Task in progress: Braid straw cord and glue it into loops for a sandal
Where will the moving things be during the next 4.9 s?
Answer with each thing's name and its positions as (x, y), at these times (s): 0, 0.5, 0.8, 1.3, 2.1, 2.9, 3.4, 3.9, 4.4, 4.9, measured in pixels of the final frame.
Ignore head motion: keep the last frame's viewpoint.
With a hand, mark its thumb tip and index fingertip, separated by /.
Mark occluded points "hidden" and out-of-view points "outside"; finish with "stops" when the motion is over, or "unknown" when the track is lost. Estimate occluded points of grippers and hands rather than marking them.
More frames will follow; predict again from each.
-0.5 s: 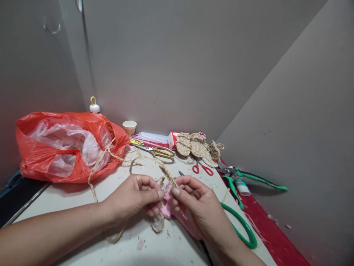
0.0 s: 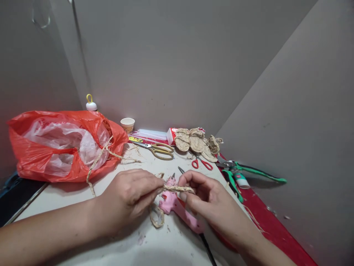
braided straw cord sandal piece: (176, 189) (173, 187) (175, 185) (174, 187) (170, 187) (176, 189) (181, 193) (170, 199) (175, 176) (167, 185)
left hand: (158, 193)/(174, 186) (165, 186)/(169, 191) (169, 191)/(173, 192) (166, 184)/(161, 193) (167, 192)/(168, 201) (170, 193)/(161, 197) (174, 196)/(163, 202) (168, 202)/(157, 204) (157, 183)/(159, 178) (166, 188)/(166, 187)
right hand: (177, 194)/(182, 192) (173, 190)/(168, 183) (175, 189)/(170, 181) (173, 193)/(171, 184) (173, 190)/(171, 184) (184, 190)/(180, 184) (190, 197)/(176, 181) (190, 174)/(187, 176) (177, 178)/(177, 186) (169, 192)/(167, 193)

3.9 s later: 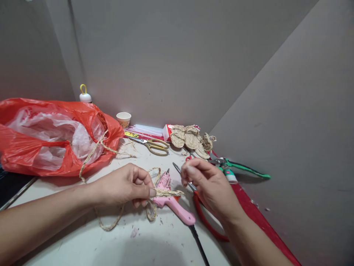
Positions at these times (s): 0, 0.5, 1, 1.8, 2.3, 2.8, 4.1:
pink hot glue gun: (165, 197) (165, 197) (165, 197) (165, 194) (175, 182) (215, 177) (196, 189)
braided straw cord sandal piece: (165, 194) (170, 170) (161, 180) (147, 176) (146, 170) (145, 172) (151, 174)
left hand: (162, 196)/(151, 198) (153, 177)/(155, 172) (161, 182)/(161, 182) (150, 166)/(146, 165) (148, 164)/(145, 161) (146, 166)/(144, 162) (151, 167)/(148, 162)
right hand: (185, 169)/(181, 171) (172, 173)/(172, 181) (163, 186)/(161, 188) (176, 204)/(172, 195) (185, 192)/(176, 166) (195, 177)/(188, 190) (174, 189)/(173, 199)

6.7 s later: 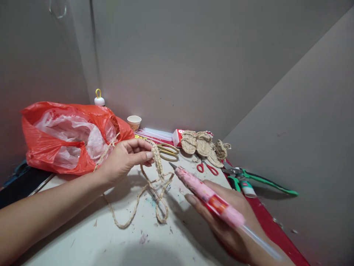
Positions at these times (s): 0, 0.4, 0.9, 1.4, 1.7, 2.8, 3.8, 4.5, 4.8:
pink hot glue gun: (210, 199) (189, 191) (189, 186) stops
braided straw cord sandal piece: (158, 161) (164, 183) (177, 217) (176, 222) (176, 222) (177, 212) (178, 212) (179, 196) (177, 196)
left hand: (155, 156)/(152, 152) (161, 168)/(158, 163) (179, 205)/(169, 191) (180, 207)/(166, 191) (180, 209)/(166, 193) (177, 204)/(167, 186) (175, 200)/(168, 187) (175, 196)/(174, 204) (175, 194)/(174, 203)
right hand: (187, 197)/(188, 199) (190, 200)/(195, 195) (182, 197)/(179, 196) (181, 204)/(182, 200) (178, 203)/(179, 198) (184, 186)/(180, 202) (176, 201)/(168, 213) (176, 199)/(181, 204) (173, 201)/(178, 206)

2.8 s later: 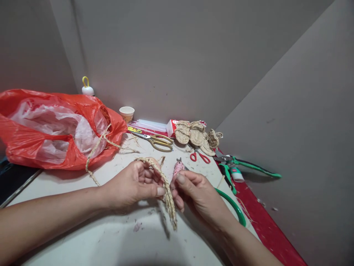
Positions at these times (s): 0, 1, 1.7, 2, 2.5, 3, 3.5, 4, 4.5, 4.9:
braided straw cord sandal piece: (169, 201) (170, 201) (172, 185) (169, 186) (166, 189) (163, 187) (161, 188) (161, 188) (165, 188) (166, 188)
left hand: (169, 193)/(160, 176) (167, 190)/(160, 177) (168, 185)/(166, 193) (167, 183)/(166, 192) (168, 191)/(171, 199) (164, 180)/(157, 196) (162, 179)/(155, 182) (156, 185)/(159, 191) (156, 190)/(165, 195) (156, 190)/(168, 194)
right hand: (176, 175)/(173, 191) (168, 190)/(161, 203) (169, 189)/(174, 193) (166, 190)/(171, 194) (164, 194)/(169, 202) (163, 196)/(167, 202) (163, 198)/(166, 203) (162, 198)/(164, 201) (164, 198)/(170, 206) (165, 198)/(171, 206)

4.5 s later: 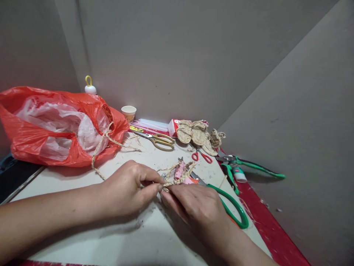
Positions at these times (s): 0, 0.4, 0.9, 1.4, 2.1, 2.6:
braided straw cord sandal piece: (166, 185) (168, 185) (169, 176) (168, 179) (169, 190) (164, 187)
left hand: (158, 187)/(166, 192) (157, 187)/(170, 191) (158, 171)/(161, 172) (157, 172)/(160, 173) (168, 186)/(174, 168) (171, 183)/(166, 180)
right hand: (166, 195)/(171, 203) (167, 195)/(173, 204) (202, 181)/(196, 170) (198, 179)/(195, 166) (166, 194)/(171, 209) (168, 192)/(166, 200)

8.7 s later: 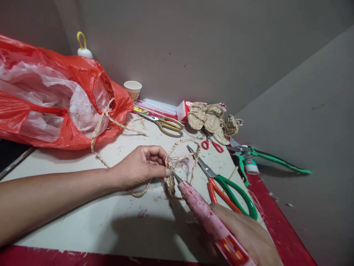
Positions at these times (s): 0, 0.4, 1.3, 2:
braided straw cord sandal piece: (170, 177) (166, 172) (168, 159) (169, 166)
left hand: (174, 175)/(170, 166) (170, 170)/(166, 163) (160, 165)/(163, 161) (168, 168)/(167, 162)

